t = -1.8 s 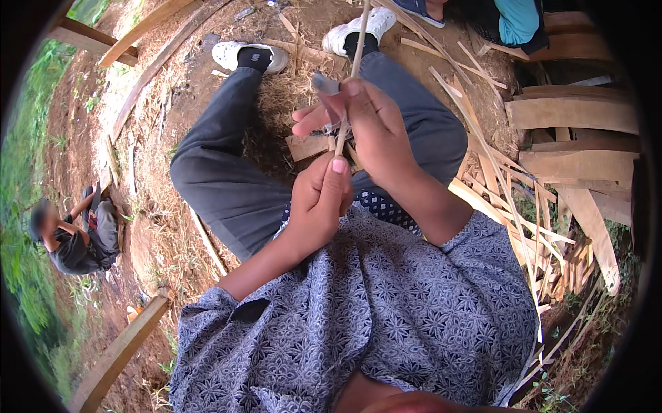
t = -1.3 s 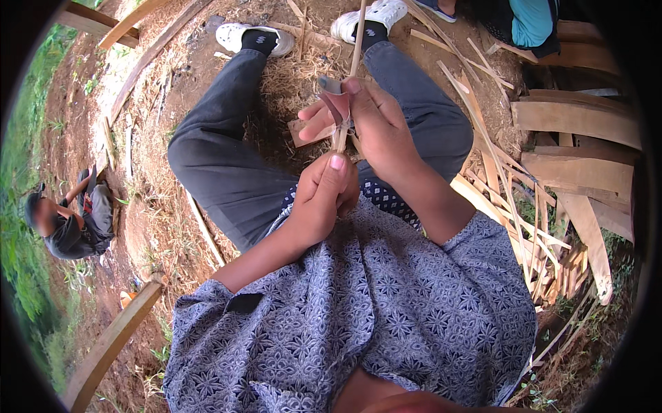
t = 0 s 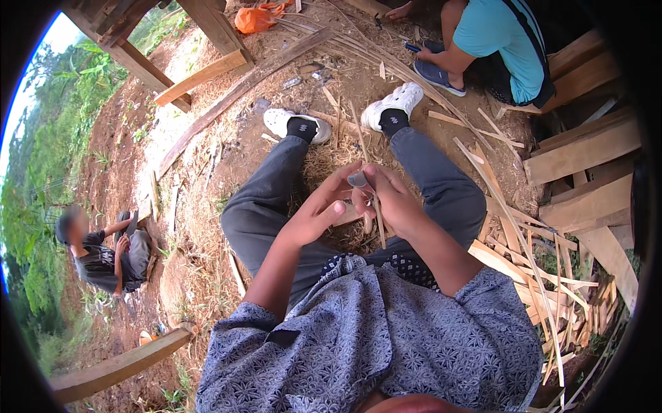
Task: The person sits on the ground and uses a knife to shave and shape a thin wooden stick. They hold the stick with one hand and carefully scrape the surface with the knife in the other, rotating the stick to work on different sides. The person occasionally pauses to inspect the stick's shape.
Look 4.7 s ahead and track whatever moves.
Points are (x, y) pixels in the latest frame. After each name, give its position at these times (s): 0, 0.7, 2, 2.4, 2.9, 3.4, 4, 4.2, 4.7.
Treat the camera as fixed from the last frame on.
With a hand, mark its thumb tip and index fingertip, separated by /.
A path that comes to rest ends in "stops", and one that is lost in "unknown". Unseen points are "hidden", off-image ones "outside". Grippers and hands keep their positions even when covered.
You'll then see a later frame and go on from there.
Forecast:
thin wooden stick: (374, 201) (299, 190) (307, 209) (301, 208) (295, 207) (291, 207) (279, 198) (290, 200) (313, 224)
folded piece of sandpaper: (359, 182) (326, 227) (317, 240) (316, 241) (329, 248) (332, 258) (337, 251) (329, 250) (345, 270)
left hand: (344, 201)/(356, 171) (238, 137)/(252, 155) (246, 146)/(260, 169) (231, 145)/(243, 166) (220, 148)/(236, 165) (210, 139)/(221, 162) (206, 142)/(218, 160) (220, 148)/(237, 170) (256, 186)/(287, 200)
right hand: (368, 163)/(351, 184) (325, 207)/(326, 232) (324, 222)/(317, 240) (323, 231)/(323, 245) (334, 232)/(328, 247) (335, 242)/(340, 256) (336, 232)/(325, 241) (333, 236)/(334, 249) (352, 259)/(349, 267)

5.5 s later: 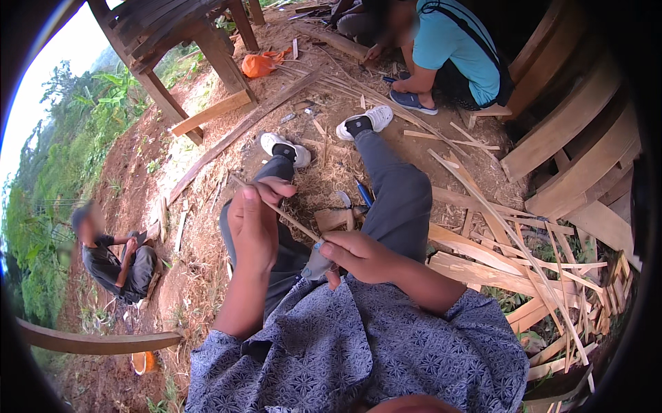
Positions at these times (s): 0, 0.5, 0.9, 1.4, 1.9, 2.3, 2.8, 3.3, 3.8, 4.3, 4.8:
thin wooden stick: (290, 219) (308, 227) (273, 223) (275, 209) (284, 212) (292, 209) (270, 204) (273, 202) (296, 203) (274, 197) (285, 198)
folded piece of sandpaper: (317, 262) (288, 242) (288, 268) (299, 249) (296, 247) (290, 231) (299, 248) (292, 243) (290, 226) (313, 237) (308, 238)
left hand: (245, 186)/(274, 199) (278, 209)/(296, 221) (250, 195)/(266, 202) (245, 187)/(265, 193) (261, 190)/(280, 198) (271, 190)/(290, 201) (238, 183)/(257, 188) (245, 181)/(265, 187) (276, 190)/(297, 197) (237, 179)/(258, 179) (238, 175)/(265, 161)
right hand: (322, 248)/(322, 263) (294, 233)/(300, 246) (293, 256)/(300, 261) (301, 234)/(310, 244) (297, 234)/(304, 242) (292, 222)/(302, 231) (298, 231)/(308, 241) (294, 225)/(304, 236) (289, 209)/(298, 219) (310, 222)/(322, 233) (304, 222)/(308, 234)

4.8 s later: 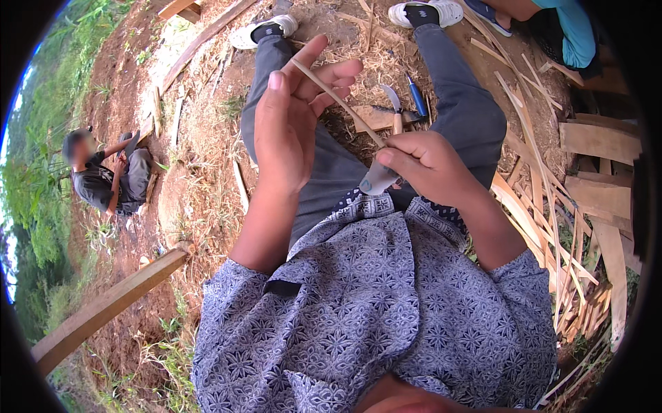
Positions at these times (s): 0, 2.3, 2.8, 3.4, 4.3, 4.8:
thin wooden stick: (346, 107) (329, 98) (336, 104) (400, 98) (523, 71) (507, 88)
folded piece of sandpaper: (379, 178) (406, 130) (390, 124) (356, 146) (356, 160) (362, 161)
left hand: (275, 70)/(320, 44) (371, 113)/(382, 108) (378, 104)/(390, 96) (349, 97)/(357, 91) (358, 124)/(361, 123) (369, 125)/(373, 122)
right hand: (378, 155)/(376, 167) (414, 102)/(410, 120) (406, 119)/(392, 107) (472, 93)/(454, 91) (548, 83)/(535, 72) (547, 86)/(524, 95)

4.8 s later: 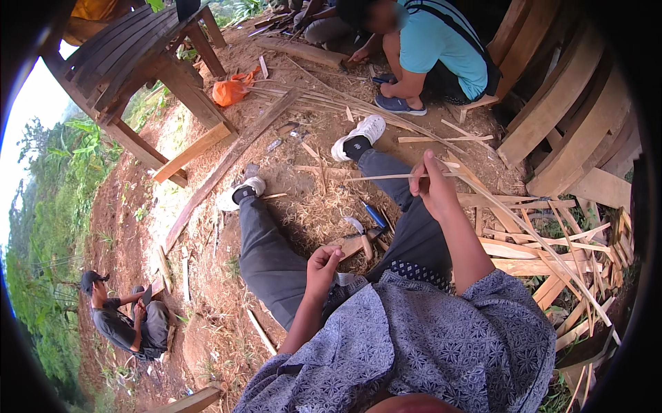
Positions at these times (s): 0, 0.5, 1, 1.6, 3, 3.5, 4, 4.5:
thin wooden stick: (403, 177) (387, 159) (363, 214) (371, 216) (384, 220) (461, 256) (434, 207) (353, 260)
folded piece of sandpaper: (342, 279) (340, 282) (338, 274) (352, 286) (340, 276) (417, 296) (301, 296) outside
left hand: (338, 251)/(340, 248) (334, 254)/(336, 251) (327, 235)/(329, 225) (356, 250)/(361, 249) (345, 230)/(343, 226) (446, 272)/(456, 259) (298, 249)/(304, 241) (278, 402)/(277, 403)
right hand: (428, 151)/(417, 171) (409, 143)/(395, 160) (379, 174)/(368, 202) (395, 155)/(386, 178) (420, 225)/(408, 226) (482, 242)/(478, 246) (437, 219)/(422, 213) (342, 256)/(339, 270)

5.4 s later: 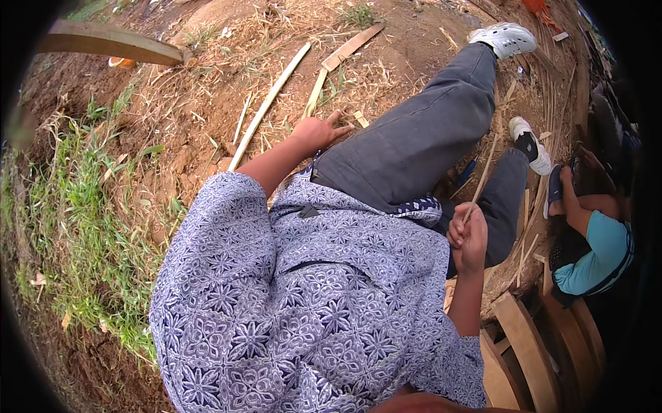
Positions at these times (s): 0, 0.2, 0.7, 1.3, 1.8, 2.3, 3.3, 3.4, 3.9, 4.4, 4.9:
thin wooden stick: (483, 178) (507, 210) (492, 302) (452, 189) (516, 252) (520, 192) (493, 177) (491, 176) (486, 174) (492, 163) (494, 165)
folded piece of sandpaper: hidden hidden hidden hidden (397, 80) (479, 181) (455, 173) (454, 173) (447, 167) (454, 154) (455, 156)
thin wooden stick: hidden hidden hidden hidden (511, 239) (510, 185) (484, 170) (482, 168) (477, 165) (481, 154) (484, 156)
left hand: (323, 134)/(350, 127) (322, 135)/(343, 126) (301, 78)/(298, 72) outside (446, 65)/(442, 63) (531, 183)/(530, 184) (506, 173)/(507, 169) (505, 172)/(504, 167) (500, 161)/(499, 159) (508, 145)/(507, 143) (510, 147)/(507, 143)
right hand: (479, 209)/(461, 210) (495, 233)/(479, 234) (481, 290)/(470, 290) (437, 197)/(436, 202) (504, 245)/(504, 235) (509, 208)/(494, 186) (484, 192)/(472, 175) (484, 192)/(470, 175) (482, 188)/(468, 174) (492, 179)/(481, 164) (496, 182)/(484, 168)

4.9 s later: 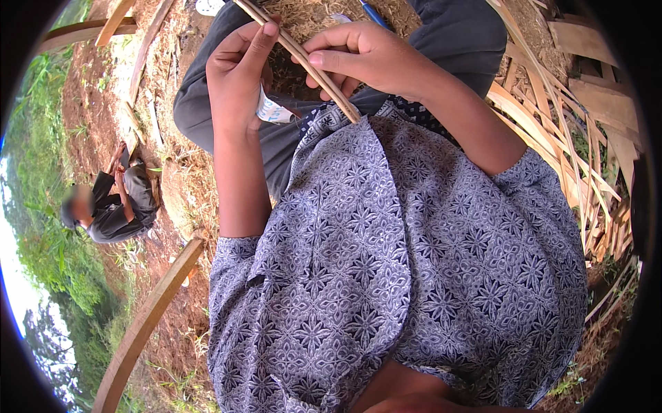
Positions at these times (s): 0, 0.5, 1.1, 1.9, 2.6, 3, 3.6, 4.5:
thin wooden stick: (297, 47) (300, 48) (330, 29) (317, 36) (319, 61) (318, 63) (297, 51) (301, 52)
folded piece of sandpaper: (275, 108) (275, 115) (306, 156) hidden hidden hidden hidden hidden
thin wooden stick: (293, 52) (303, 60) (323, 32) (498, 58) (505, 141) (508, 139) hidden hidden
curved knife with wooden handle: (342, 20) (342, 20) (342, 20) (342, 20) (342, 20) (342, 20) (357, 35) (341, 71)
left hand: (269, 26)/(274, 18) (268, 22)/(281, 16) (334, 85)/(326, 76) (293, 77)/(292, 72) (291, 71)/(287, 68) (286, 69)/(281, 67) (280, 56)/(273, 58) (283, 60)/(279, 58)
right hand: (312, 57)/(302, 61) (313, 62)/(303, 64) (323, 23)/(320, 27) (504, 52)/(495, 51) (500, 159)/(501, 156) (534, 140)/(528, 139) (353, 36)/(360, 28) (323, 64)/(323, 61)

